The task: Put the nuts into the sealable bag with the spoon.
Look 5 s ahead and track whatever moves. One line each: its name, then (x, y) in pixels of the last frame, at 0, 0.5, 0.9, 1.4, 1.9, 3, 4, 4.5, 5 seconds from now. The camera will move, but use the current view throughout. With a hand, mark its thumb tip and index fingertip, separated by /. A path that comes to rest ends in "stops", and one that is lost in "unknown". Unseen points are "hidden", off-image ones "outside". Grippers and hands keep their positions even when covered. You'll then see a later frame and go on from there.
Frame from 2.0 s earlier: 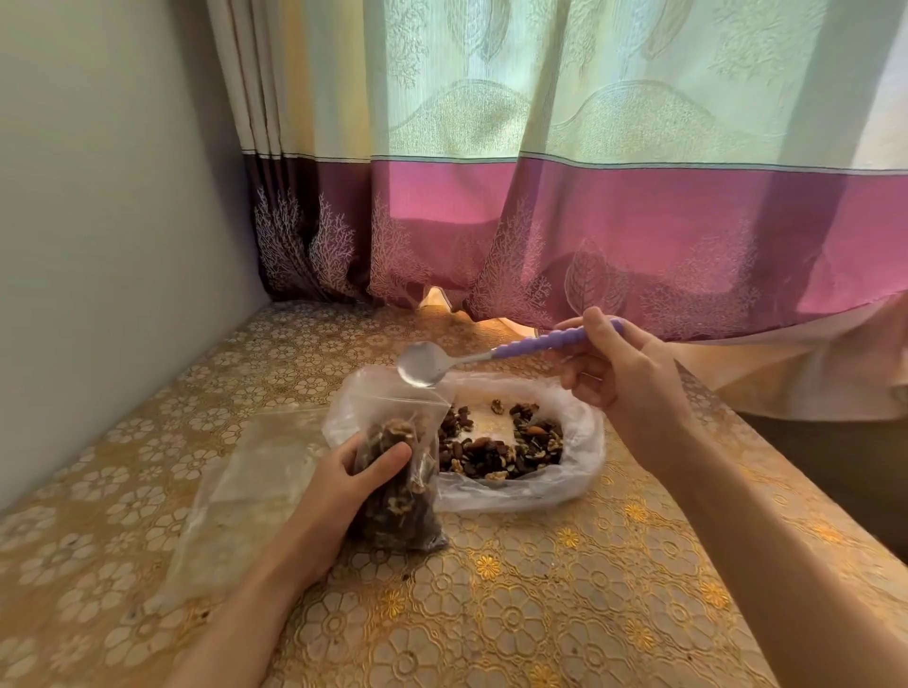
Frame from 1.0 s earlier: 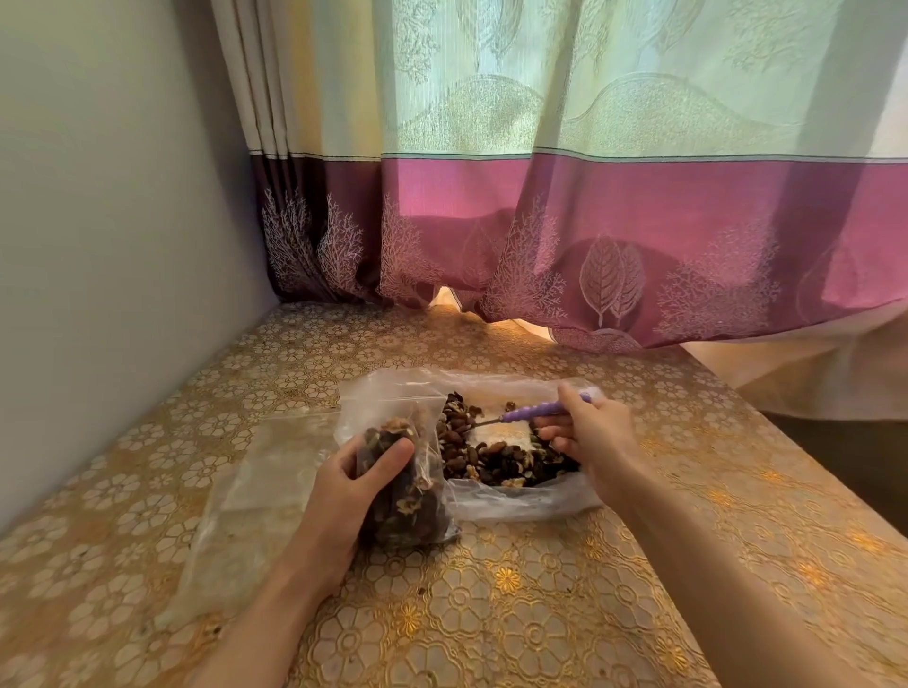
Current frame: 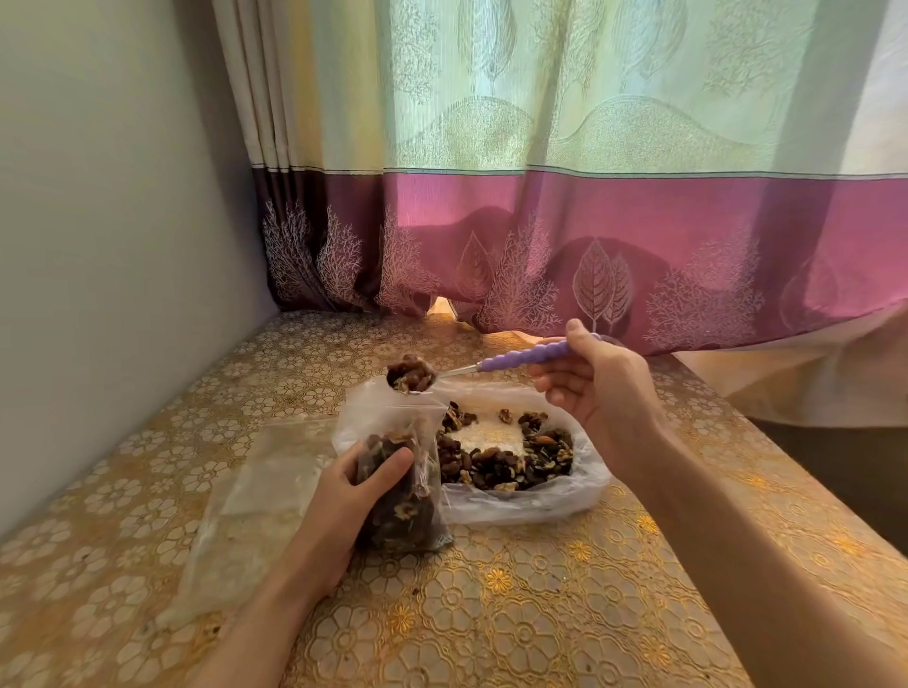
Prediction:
metal spoon with purple handle: (497, 362) (506, 351) (576, 400) (571, 424) (564, 423) (489, 347) (545, 424) (532, 438) (549, 387)
clear sealable bag filled with nuts: (402, 481) (401, 478) (404, 478) (404, 476) (404, 478) (403, 477) (374, 473) stops
left hand: (415, 461)/(419, 451) (418, 465)/(419, 443) (418, 463)/(416, 441) (426, 474)/(414, 442) (431, 486)/(413, 439) (432, 492)/(414, 435) (398, 466)/(388, 429) stops
right hand: (564, 322)/(531, 358) (586, 316)/(549, 344) (629, 358)/(605, 389) (620, 382)/(598, 414) (615, 382)/(593, 412) (565, 293)/(529, 329) (586, 370)/(568, 406) (576, 393)/(557, 427) (615, 347)/(588, 379)

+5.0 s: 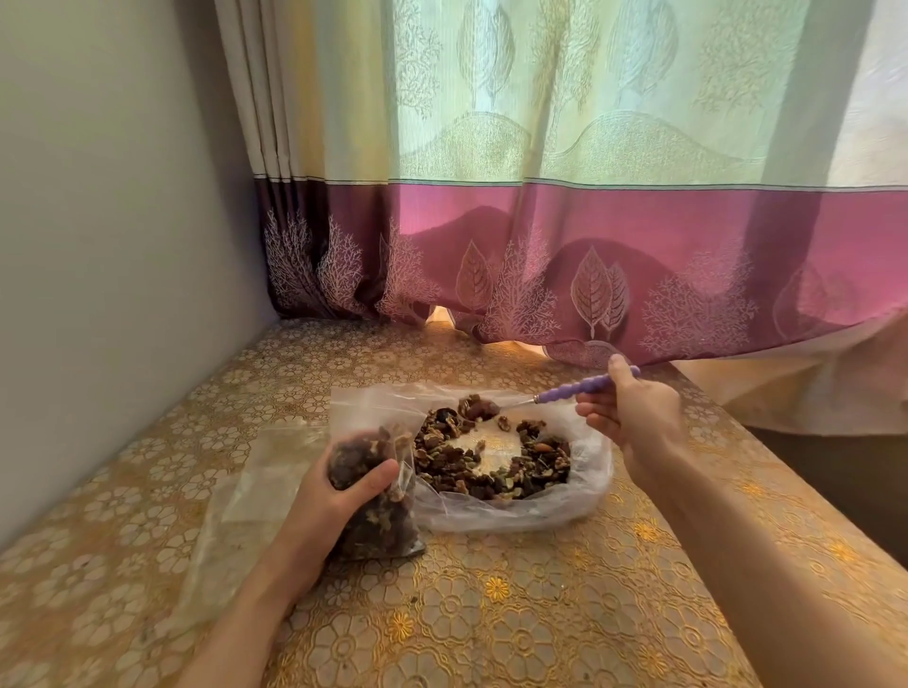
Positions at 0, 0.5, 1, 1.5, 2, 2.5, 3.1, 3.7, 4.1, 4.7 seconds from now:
metal spoon with purple handle: (548, 396) (478, 361) (535, 338) (536, 483) (554, 458) (583, 409) (576, 401) (546, 431) (550, 400) (482, 343)
clear sealable bag filled with nuts: (375, 481) (388, 485) (391, 486) (397, 488) (402, 467) (421, 488) (416, 485) stops
left hand: (402, 474)/(384, 438) (421, 478)/(398, 430) (412, 478)/(402, 432) (421, 481)/(410, 434) (446, 487)/(416, 429) (460, 528)/(433, 447) (453, 509)/(431, 457) stops
right hand: (612, 356)/(585, 387) (547, 309)/(515, 345) (612, 284)/(576, 318) (436, 424)/(457, 425) (474, 370)/(479, 388) (623, 327)/(592, 360) (604, 344)/(584, 384) (557, 377)/(552, 418) (581, 356)/(561, 392) (518, 271)/(504, 320)

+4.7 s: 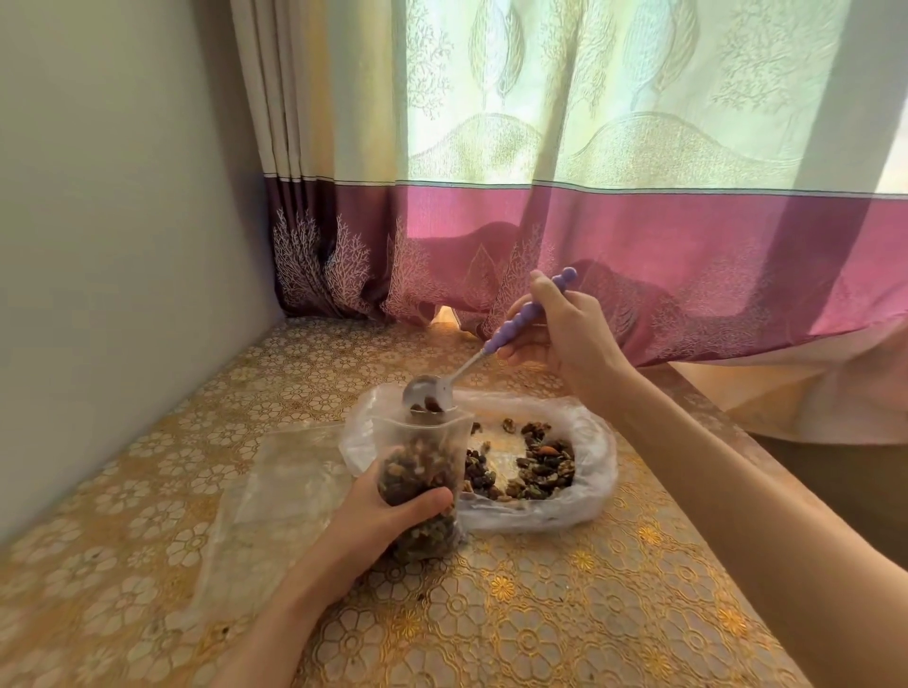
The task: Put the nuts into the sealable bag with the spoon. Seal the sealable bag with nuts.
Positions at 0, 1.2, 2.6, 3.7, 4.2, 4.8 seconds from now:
metal spoon with purple handle: (491, 345) (546, 436) (518, 356) (576, 467) (671, 490) (671, 490)
clear sealable bag filled with nuts: (421, 482) (423, 484) (422, 483) (463, 502) (504, 522) (523, 540)
left hand: (455, 508)/(434, 455) (458, 506)/(439, 455) (452, 505)/(438, 454) (480, 485)/(478, 448) (539, 521)/(517, 466) (536, 510)/(547, 478)
right hand: (527, 274)/(513, 322) (571, 393)/(559, 425) (563, 307)/(538, 343) (598, 429)/(614, 438) (524, 489)/(503, 468) (560, 471)/(526, 479)

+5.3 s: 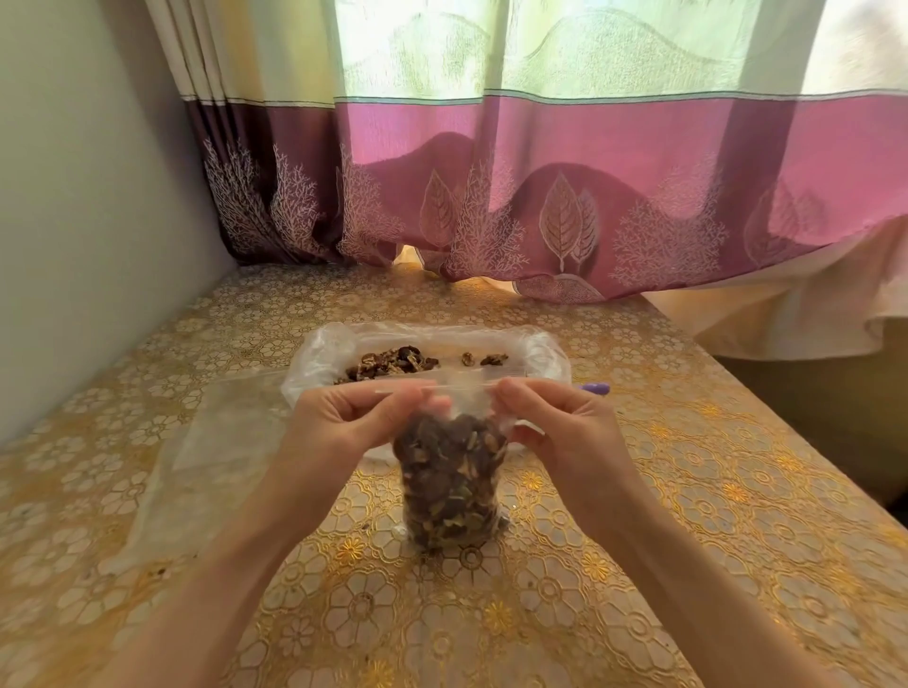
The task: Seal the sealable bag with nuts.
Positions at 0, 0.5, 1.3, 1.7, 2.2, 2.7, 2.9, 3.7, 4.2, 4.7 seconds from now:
left hand: (428, 396)/(441, 392) (395, 403)/(404, 393) (408, 396)/(418, 392) (413, 395)/(427, 393) (427, 400)/(433, 399) (444, 412)/(444, 410) (444, 410)/(451, 411) (457, 413)/(461, 412) (423, 405)/(431, 405) (420, 412)/(409, 396)
right hand: (508, 389)/(477, 397) (513, 390)/(502, 394) (499, 391)/(498, 395) (496, 388)/(488, 396) (485, 395)/(484, 403) (472, 407)/(472, 410) (470, 407)/(468, 408) (459, 413)/(456, 411) (489, 399)/(488, 407) (513, 387)/(504, 395)

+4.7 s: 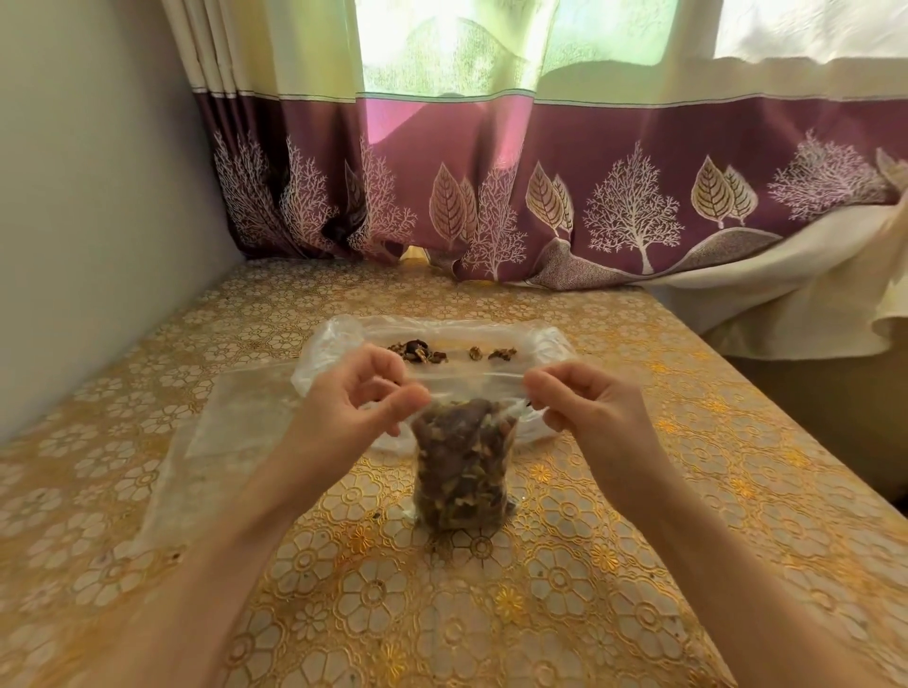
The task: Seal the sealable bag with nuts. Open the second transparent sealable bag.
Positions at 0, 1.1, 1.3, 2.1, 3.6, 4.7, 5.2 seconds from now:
clear sealable bag filled with nuts: (465, 448) (661, 330) (649, 366) (661, 382) stops
empty transparent sealable bag: (244, 410) (244, 410) (244, 410) (222, 422) (280, 374) (259, 389) (234, 302)
left hand: (438, 400)/(424, 386) (438, 441)/(451, 399) (439, 445)/(452, 404) (252, 435)/(244, 389) (268, 349)/(260, 331) (346, 380)/(345, 413) (304, 336)/(308, 373)
right hand: (528, 379)/(518, 387) (644, 343)/(698, 316) (639, 370)/(681, 346) (319, 465)/(311, 403) (359, 409)/(361, 420) (327, 402)/(335, 423) (326, 340)/(323, 362)

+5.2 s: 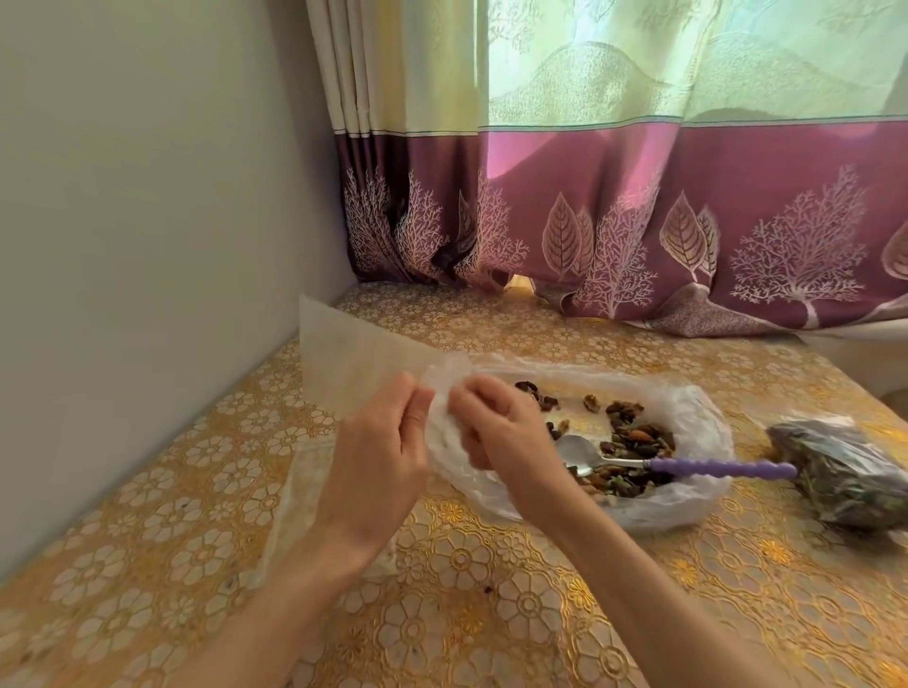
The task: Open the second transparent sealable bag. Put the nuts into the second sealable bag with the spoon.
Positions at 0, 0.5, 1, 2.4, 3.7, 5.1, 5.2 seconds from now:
metal spoon with purple handle: (670, 465) (670, 465) (670, 465) (670, 465) (670, 465) (677, 414) (659, 406)
empty transparent sealable bag: (380, 366) (413, 348) (427, 358) (370, 404) (412, 435) (446, 448) (445, 447)
left hand: (430, 388)/(430, 428) (465, 411)/(456, 427) (409, 401)/(409, 421) (446, 402)/(442, 415) (475, 476)/(446, 372) (490, 479)/(457, 401) (490, 477)/(455, 401)
right hand: (447, 390)/(444, 414) (489, 391)/(482, 390) (429, 447)/(418, 448) (434, 420)/(426, 412) (413, 447)/(410, 401) (719, 367)/(714, 393) (697, 365)/(689, 390)

